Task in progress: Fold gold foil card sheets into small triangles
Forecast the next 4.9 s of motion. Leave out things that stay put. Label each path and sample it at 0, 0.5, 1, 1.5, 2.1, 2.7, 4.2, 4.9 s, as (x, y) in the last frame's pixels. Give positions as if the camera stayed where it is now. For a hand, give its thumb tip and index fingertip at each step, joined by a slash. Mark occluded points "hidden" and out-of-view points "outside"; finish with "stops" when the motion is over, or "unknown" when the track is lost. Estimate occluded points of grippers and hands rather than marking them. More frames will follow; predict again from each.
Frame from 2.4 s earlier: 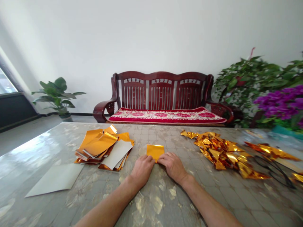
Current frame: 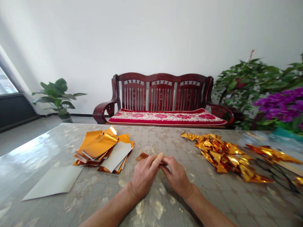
gold foil sheet with white back: (151, 159) (157, 158) (159, 159) (156, 160) (156, 161) (156, 161) (157, 161) (160, 170)
left hand: (157, 166)/(162, 155) (149, 160)/(151, 161) (155, 164)/(154, 167) (153, 165)/(152, 170) (150, 164)/(150, 166) (150, 163)/(148, 162) (149, 175)/(150, 171) (152, 166)/(156, 159)
right hand: (163, 165)/(159, 160) (165, 163)/(162, 160) (164, 165)/(163, 165) (163, 167)/(161, 168) (163, 164)/(163, 167) (163, 164)/(163, 165) (168, 167)/(168, 173) (170, 169)/(160, 168)

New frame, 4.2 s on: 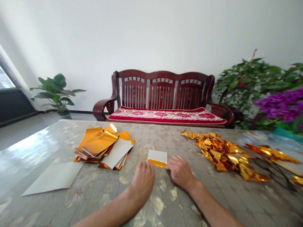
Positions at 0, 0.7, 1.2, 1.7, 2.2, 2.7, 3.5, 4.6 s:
gold foil sheet with white back: (157, 159) (160, 167) (160, 168) (160, 168) (162, 166) (163, 166) (162, 161) (160, 160)
left hand: (149, 172)/(151, 169) (153, 163)/(157, 156) (152, 162)/(157, 156) (151, 160)/(155, 154) (158, 171)/(163, 168) (161, 176)/(158, 170) (157, 163)/(155, 169) (154, 159)/(152, 162)
right hand: (169, 164)/(168, 171) (170, 166)/(160, 165) (169, 163)/(160, 162) (165, 163)/(158, 162) (167, 161)/(164, 162) (172, 172)/(166, 162) (170, 158)/(169, 162) (167, 156)/(167, 159)

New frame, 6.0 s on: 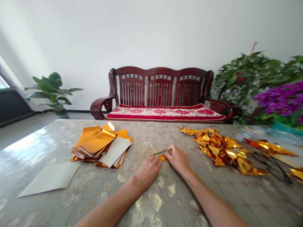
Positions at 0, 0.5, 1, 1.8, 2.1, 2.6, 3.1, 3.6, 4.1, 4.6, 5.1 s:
gold foil sheet with white back: (161, 157) (160, 156) (159, 157) (156, 157) (156, 155) (155, 155) (155, 156) (159, 157) (160, 161) (160, 162) (161, 165)
left hand: (159, 166)/(161, 166) (161, 168)/(163, 162) (158, 171)/(157, 163) (155, 163)/(157, 162) (156, 164)/(158, 163) (158, 163)/(157, 163) (158, 163)/(157, 165) (160, 167)/(159, 166) (155, 170)/(159, 170) (154, 173)/(159, 172) (153, 176)/(159, 172)
right hand: (166, 153)/(169, 151) (169, 155)/(165, 157) (169, 159)/(162, 156) (163, 163)/(164, 167) (162, 165)/(162, 163) (163, 160)/(163, 162) (163, 162)/(162, 161) (166, 155)/(166, 158) (168, 157)/(167, 159) (167, 158)/(168, 161) (165, 159)/(165, 158)

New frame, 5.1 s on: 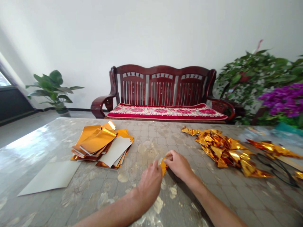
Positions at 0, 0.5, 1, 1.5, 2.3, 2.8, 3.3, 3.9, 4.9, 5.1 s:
gold foil sheet with white back: (162, 166) (162, 168) (163, 169) (163, 171) (162, 173) (161, 171) (165, 172) (163, 174) (162, 176) (162, 176)
left hand: (154, 177)/(160, 172) (159, 174)/(161, 173) (164, 175)/(163, 171) (162, 178)/(162, 169) (159, 177)/(161, 166) (156, 167)/(161, 162) (156, 161)/(157, 158) (154, 160)/(157, 162) (154, 160)/(156, 164) (155, 160)/(157, 164)
right hand: (166, 159)/(166, 158) (166, 160)/(164, 161) (166, 159)/(166, 160) (166, 159)/(164, 161) (165, 162)/(164, 165) (166, 158)/(164, 160) (166, 158)/(163, 160) (165, 158)/(162, 160) (163, 160)/(161, 163) (163, 160)/(161, 163)

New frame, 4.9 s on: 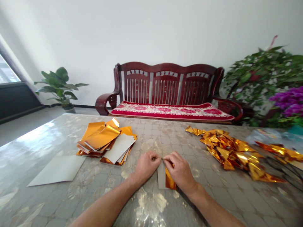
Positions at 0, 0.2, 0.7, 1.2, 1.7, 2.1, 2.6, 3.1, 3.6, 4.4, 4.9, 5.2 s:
gold foil sheet with white back: (166, 175) (165, 175) (165, 176) (164, 175) (164, 175) (164, 176) (159, 176) (159, 176) (160, 170) (156, 161) stops
left hand: (158, 159)/(160, 163) (159, 158)/(160, 163) (158, 159)/(161, 163) (158, 160)/(158, 165) (160, 158)/(158, 164) (161, 157)/(156, 163) (159, 157)/(157, 162) (156, 155)/(157, 156) (167, 189)/(167, 184) (158, 165)/(156, 164) (159, 166)/(160, 167) (159, 169)/(159, 172)
right hand: (167, 159)/(165, 162) (167, 159)/(165, 162) (167, 159)/(165, 162) (167, 159)/(164, 164) (167, 160)/(165, 167) (165, 161)/(164, 167) (167, 164)/(161, 167) (167, 164)/(160, 166) (166, 166)/(162, 168) (162, 162)/(167, 166) stops

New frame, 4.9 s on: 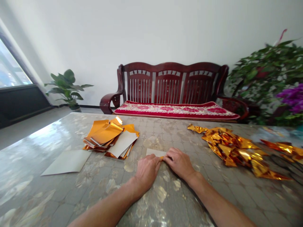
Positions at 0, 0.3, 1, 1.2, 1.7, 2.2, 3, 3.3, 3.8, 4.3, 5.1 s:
left hand: (160, 161)/(161, 162) (160, 164)/(160, 167) (160, 174)/(163, 161) (159, 174)/(162, 162) (160, 176)/(163, 163) (163, 172)/(165, 172) (145, 167)/(154, 163) (154, 168)/(155, 165) (150, 166)/(152, 164) (150, 167)/(154, 162) (153, 158)/(154, 159)
right hand: (163, 156)/(167, 161) (164, 157)/(167, 160) (163, 157)/(167, 159) (164, 157)/(167, 159) (166, 155)/(168, 156) (168, 155)/(165, 155) (159, 165)/(161, 166) (160, 163)/(162, 166) (161, 163)/(161, 165) (160, 164)/(159, 165) (159, 158)/(159, 161)

